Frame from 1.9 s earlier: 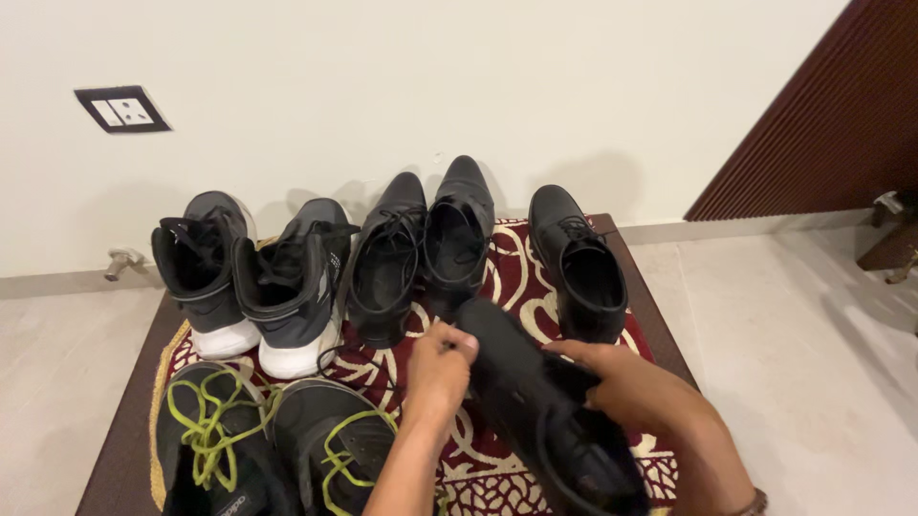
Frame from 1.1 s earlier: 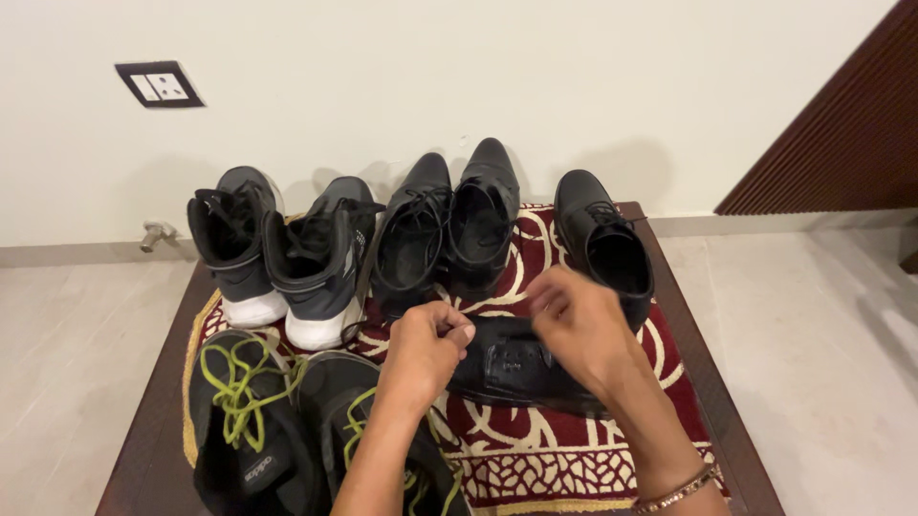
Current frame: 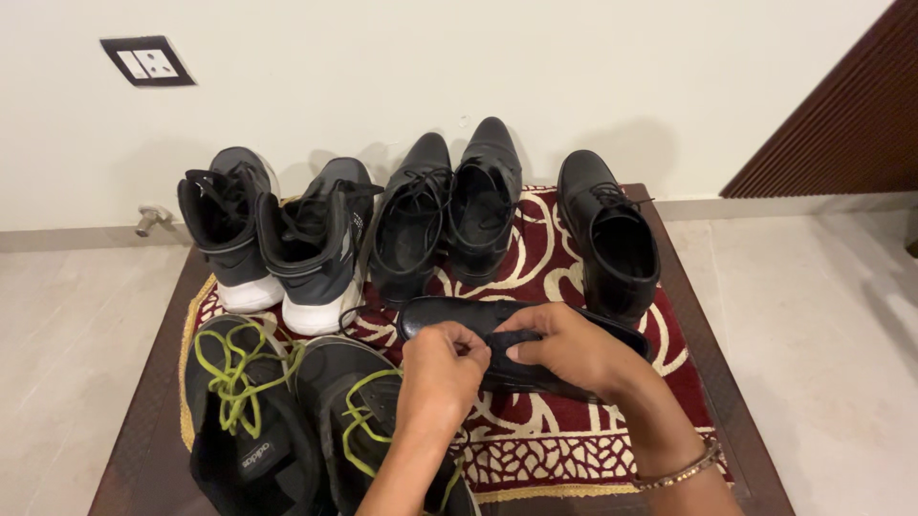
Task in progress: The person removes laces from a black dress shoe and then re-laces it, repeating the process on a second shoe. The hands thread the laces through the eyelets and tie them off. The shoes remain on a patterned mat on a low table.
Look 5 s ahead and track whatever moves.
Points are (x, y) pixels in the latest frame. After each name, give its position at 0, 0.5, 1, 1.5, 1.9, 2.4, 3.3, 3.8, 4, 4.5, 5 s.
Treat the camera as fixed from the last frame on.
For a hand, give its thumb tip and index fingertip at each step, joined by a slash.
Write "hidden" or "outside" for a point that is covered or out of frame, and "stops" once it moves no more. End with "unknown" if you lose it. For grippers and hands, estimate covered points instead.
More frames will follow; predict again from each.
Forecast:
black leather dress shoe: (509, 344) (518, 358) (521, 363) (527, 367) (524, 358) (530, 353) (540, 350) (540, 350) (523, 344) (532, 359) (555, 364)
black shoelace: (359, 312) (366, 315) (362, 317) (500, 346) (521, 342) (662, 245) (664, 248) (539, 285) (391, 353) (478, 339) (550, 328)
left hand: (483, 349)/(480, 350) (489, 354)/(486, 356) (496, 353)/(490, 333) (501, 359)/(495, 348) (501, 369)/(493, 346) (492, 376)/(487, 347) (248, 328)/(200, 335) (517, 283)/(518, 270) (165, 245)/(169, 260) (509, 291)/(509, 290) (541, 304)/(536, 309)
right hand: (511, 357)/(497, 347) (520, 350)/(506, 344) (531, 353)/(507, 349) (519, 353)/(508, 355) (539, 333)/(532, 343) (770, 215)/(768, 221) (770, 207)/(744, 204) (558, 283)/(543, 284) (546, 317)/(539, 294) (555, 301)/(550, 302) (558, 304)/(550, 305)

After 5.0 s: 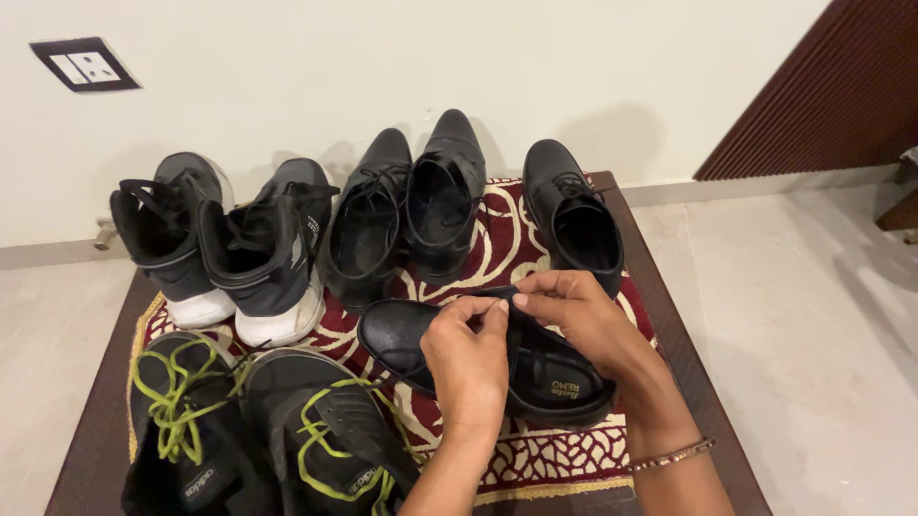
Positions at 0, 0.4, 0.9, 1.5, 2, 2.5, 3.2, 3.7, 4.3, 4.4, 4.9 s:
black leather dress shoe: (516, 364) (513, 365) (523, 372) (516, 370) (513, 366) (499, 364) (498, 367) (498, 367) (478, 368) (475, 368) (485, 384)
black shoelace: (511, 327) (529, 363) (536, 365) (533, 363) (508, 310) (576, 247) (541, 284) (526, 286) (354, 294) (341, 284) (399, 293)
left hand: (500, 303)/(497, 308) (496, 303)/(492, 302) (505, 315)/(500, 311) (504, 311)/(494, 292) (506, 313)/(501, 299) (478, 323)/(475, 292) (445, 320)/(444, 349) (421, 271)/(440, 309) (333, 243)/(353, 289) (312, 237)/(338, 288) (452, 290)/(438, 315)
right hand: (521, 301)/(514, 301) (520, 304)/(513, 302) (519, 304)/(513, 312) (526, 295)/(519, 307) (517, 300)/(514, 306) (658, 211)/(649, 213) (586, 225)/(580, 230) (556, 250)/(558, 238) (488, 382)/(508, 353) (492, 379)/(510, 352) (451, 353)/(443, 311)

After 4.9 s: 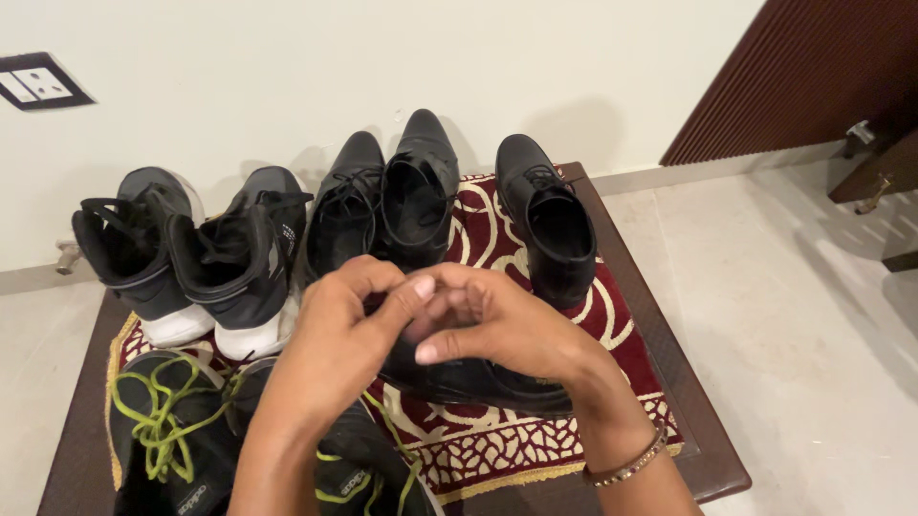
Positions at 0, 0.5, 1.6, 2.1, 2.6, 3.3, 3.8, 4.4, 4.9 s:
black leather dress shoe: (466, 378) (466, 378) (465, 360) (460, 348) (481, 320) (476, 350) (481, 350) (453, 350) (420, 337)
black shoelace: (368, 293) (418, 297) (443, 357) (390, 288) (428, 323) (442, 321) (460, 337) (428, 324) (400, 314)
left hand: (421, 286)/(410, 312) (400, 299)/(394, 343) (256, 273)/(247, 266) (370, 286)/(372, 275) (398, 312)/(405, 315) (431, 318)/(437, 320) (443, 338)/(441, 332) (413, 322)/(413, 313) (393, 319)/(365, 287)
right hand: (425, 348)/(415, 307) (429, 302)/(419, 313) (487, 308)/(533, 348) (487, 312)/(483, 315) (492, 265)/(482, 244) (473, 306)/(465, 281) (496, 327)/(489, 317) (436, 324)/(434, 306) (400, 321)/(400, 309)

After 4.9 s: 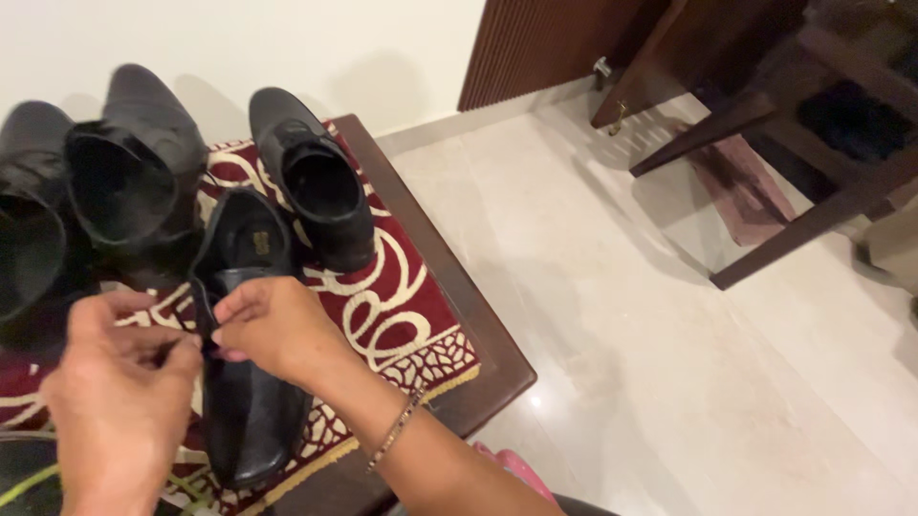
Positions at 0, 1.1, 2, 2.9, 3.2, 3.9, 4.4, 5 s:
black leather dress shoe: (251, 351) (332, 354) (334, 344) (307, 301) (289, 304) (277, 335) (275, 336) (196, 387)
black shoelace: (201, 333) (297, 348) (327, 312) (238, 418) (239, 446) (254, 306) (421, 221) (242, 317)
left hand: (192, 340)/(146, 311) (305, 359)/(287, 326) (252, 365)/(254, 372) (221, 342)/(241, 381) (218, 429)/(242, 439) (308, 401)/(223, 333) (295, 427)/(232, 335) (219, 341)/(228, 276)
right hand: (218, 340)/(218, 325) (312, 332)/(319, 334) (389, 247)/(386, 274) (312, 277)/(337, 308) (288, 294)/(359, 304) (291, 240)/(300, 287) (661, 154)/(593, 208) (225, 273)/(275, 321)

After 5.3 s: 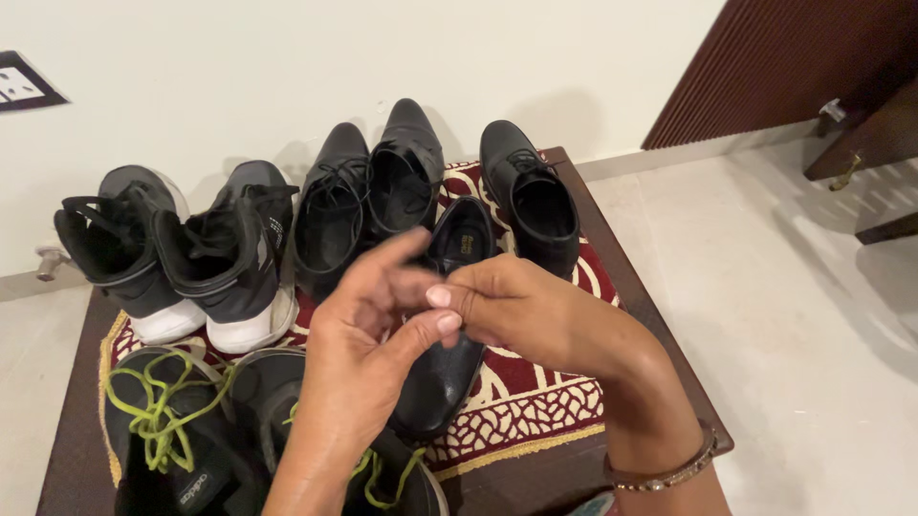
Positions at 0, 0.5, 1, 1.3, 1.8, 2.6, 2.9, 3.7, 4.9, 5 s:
black leather dress shoe: (442, 351) (442, 351) (439, 318) (449, 323) (459, 317) (463, 316) (467, 317) (466, 317) (464, 325) (464, 326)
black shoelace: (442, 280) (409, 297) (423, 283) (450, 300) (467, 308) stops
left hand: (446, 318)/(441, 269) (396, 317)/(393, 303) (351, 267)/(347, 260) (441, 304)/(439, 294) (451, 313)/(454, 307) (450, 314)/(449, 310) (453, 311)/(454, 304) (462, 306)/(462, 299) (462, 307)/(457, 306) (463, 312)/(462, 312)
right hand: (431, 290)/(452, 339) (425, 287)/(430, 322) (467, 290)/(445, 276) (457, 295)/(478, 297) (489, 298)/(480, 277) (485, 299)/(478, 275) (486, 297)/(479, 276) (484, 295)/(478, 274) (492, 276)/(507, 288) (491, 276)/(495, 307)

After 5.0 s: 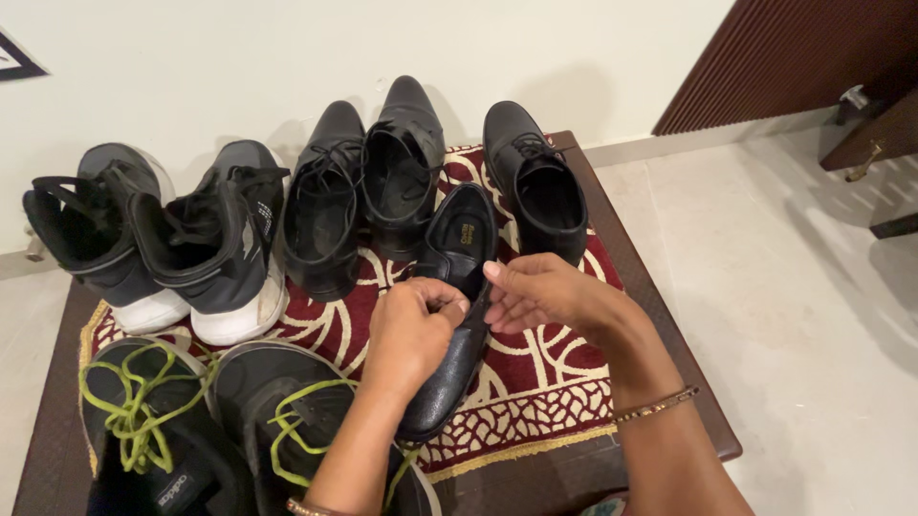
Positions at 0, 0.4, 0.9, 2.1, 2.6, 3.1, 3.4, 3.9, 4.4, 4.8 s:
black leather dress shoe: (462, 321) (459, 319) (464, 313) (465, 309) (466, 310) (456, 318) (451, 319) (444, 313) (457, 321) (458, 315)
black shoelace: (472, 304) (469, 306) (476, 309) (473, 306) (474, 307) (465, 301) (458, 297) (442, 290) (461, 297) (466, 295)
left hand: (461, 305)/(460, 304) (454, 307)/(459, 299) (455, 306)/(460, 297) (458, 302)/(459, 294) (455, 305)/(460, 295) (450, 299)/(453, 295) (448, 298)/(448, 290) (432, 281)/(432, 286) (457, 303)/(455, 307) (457, 293)/(459, 293)
right hand: (492, 267)/(494, 300) (489, 305)/(486, 303) (481, 305)/(476, 305) (490, 308)/(478, 307) (488, 305)/(482, 308) (482, 298)/(472, 246) (470, 281)/(469, 275) (474, 275)/(476, 266) (480, 278)/(491, 270) (496, 297)/(498, 250)

